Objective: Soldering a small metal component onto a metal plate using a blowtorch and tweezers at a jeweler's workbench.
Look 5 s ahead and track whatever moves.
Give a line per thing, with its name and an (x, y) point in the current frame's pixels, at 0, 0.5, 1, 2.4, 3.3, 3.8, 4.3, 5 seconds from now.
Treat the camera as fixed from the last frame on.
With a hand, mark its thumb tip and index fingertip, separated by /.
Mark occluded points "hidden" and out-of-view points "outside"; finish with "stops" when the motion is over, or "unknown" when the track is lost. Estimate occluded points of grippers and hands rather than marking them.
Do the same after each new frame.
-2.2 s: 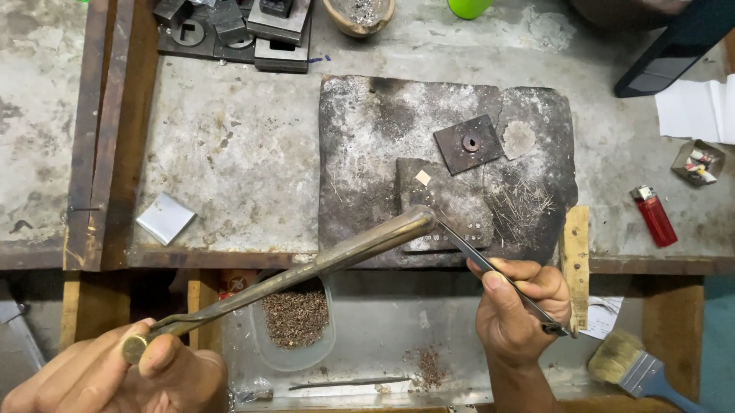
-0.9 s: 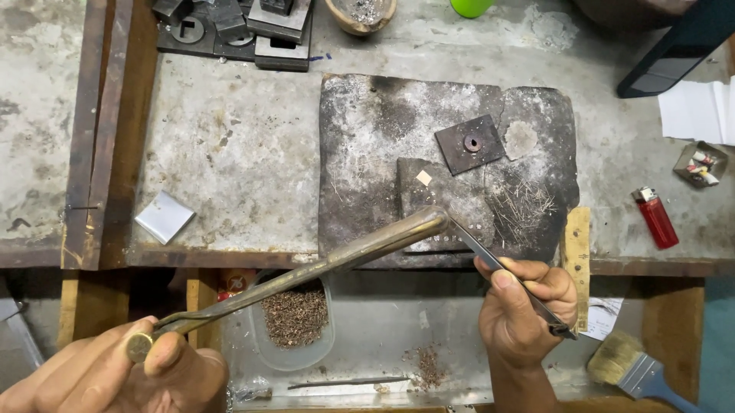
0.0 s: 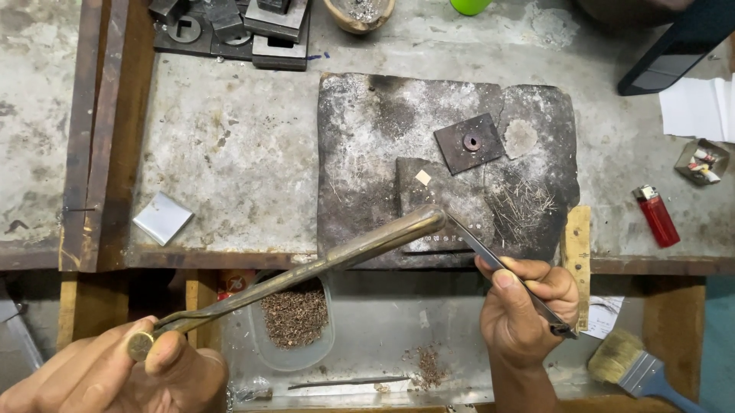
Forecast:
left hand: (155, 340)/(127, 327) (156, 337)/(129, 323) (151, 336)/(135, 326) (160, 325)/(138, 301) (161, 329)/(131, 321) (165, 319)/(136, 314) (167, 308)/(159, 317) (169, 301)/(168, 344)

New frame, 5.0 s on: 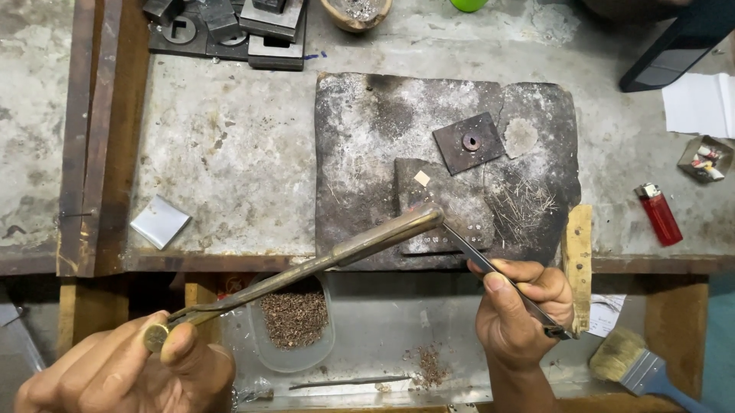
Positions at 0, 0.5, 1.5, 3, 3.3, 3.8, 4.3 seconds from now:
left hand: (165, 309)/(164, 352) (171, 319)/(148, 298) (168, 325)/(144, 315) (160, 319)/(148, 320) stops

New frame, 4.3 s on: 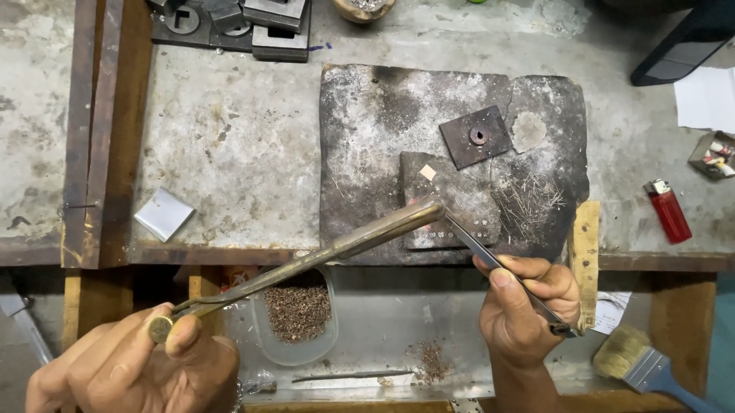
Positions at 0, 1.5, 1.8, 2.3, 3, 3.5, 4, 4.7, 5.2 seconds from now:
steel tweezers: (509, 275) (511, 272) (512, 272) (512, 271) (506, 275) (507, 276) (505, 274) (523, 284) (525, 285)
left hand: (164, 316)/(149, 310) (168, 309)/(156, 308) (171, 311)/(159, 308) (175, 307)/(161, 307) (170, 312)/(155, 309) (180, 310)/(161, 305) (170, 310)/(156, 305) (160, 322)/(141, 318) (171, 310)/(151, 310)
right hand: (502, 277)/(529, 287) (508, 274)/(536, 288) (508, 275)/(536, 288) (508, 275)/(535, 288) (498, 274)/(524, 284) (498, 275)/(524, 284) (498, 274)/(525, 283) (512, 288)/(548, 295) (512, 289)/(547, 303)

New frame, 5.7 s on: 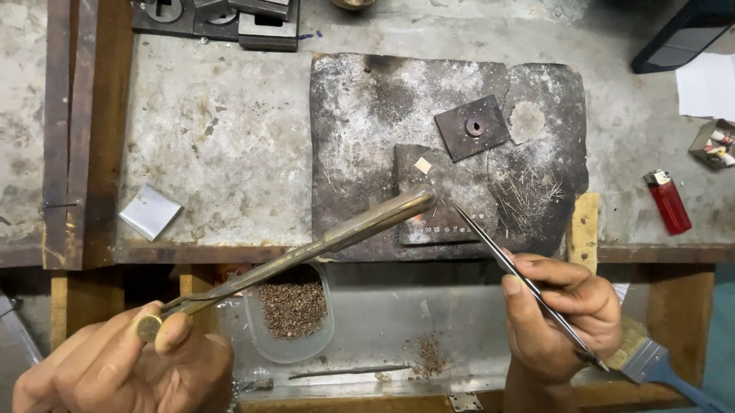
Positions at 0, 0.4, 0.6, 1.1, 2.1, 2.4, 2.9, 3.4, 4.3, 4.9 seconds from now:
brass blowtorch: (295, 256) (314, 260) (306, 260) (304, 260) (276, 261) (283, 262) (313, 251) (289, 250) stops
steel tweezers: (526, 283) (511, 301) (516, 275) (507, 271) (479, 285) (490, 293) (518, 287) (503, 292) (479, 315) (480, 314)
left hand: (157, 311)/(147, 312) (187, 315)/(159, 311) (167, 313)/(147, 312) (163, 315)/(150, 309) (122, 339)/(101, 332) (138, 331)/(130, 319) (170, 298)/(194, 348) (148, 312)/(131, 297) (137, 312)/(128, 311) (144, 314)/(152, 347)
right hand: (510, 285)/(549, 303) (505, 305)/(544, 323) (506, 274)/(536, 286) (499, 268)/(526, 277) (464, 287)/(498, 300) (473, 289)/(505, 307) (512, 292)/(548, 305) (485, 295)/(523, 301) (454, 308)/(491, 327) (449, 305)/(488, 325)

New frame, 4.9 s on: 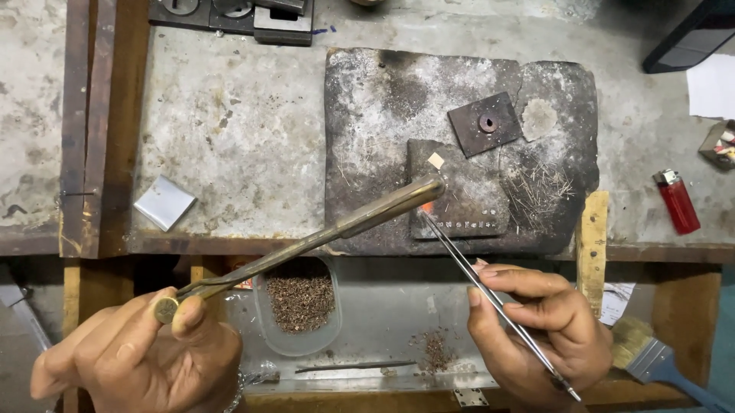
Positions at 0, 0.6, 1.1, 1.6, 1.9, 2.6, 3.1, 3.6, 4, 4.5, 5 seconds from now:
brass blowtorch: (307, 244) (317, 244) (318, 250) stops
steel tweezers: (497, 305) (531, 302) (520, 270) (523, 271) (519, 267) (523, 264) (523, 267) (522, 267) (520, 267) (524, 264) (528, 268)
left hand: (165, 300)/(173, 332) (187, 289)/(174, 295) (176, 287)/(189, 306) (186, 287)/(175, 283) (187, 289)/(177, 288) (181, 295)/(174, 289) (184, 295)/(176, 289) (185, 295)/(174, 289) (188, 290)/(179, 287) stops
right hand: (466, 296)/(506, 315) (516, 305)/(559, 321) (511, 271)/(545, 284) (512, 270)/(544, 280) (509, 264)/(539, 274) (515, 264)/(543, 273) (515, 265)/(544, 274) (514, 266)/(544, 276) (511, 264)/(542, 275) (518, 266)/(548, 275) (520, 268)/(550, 276)

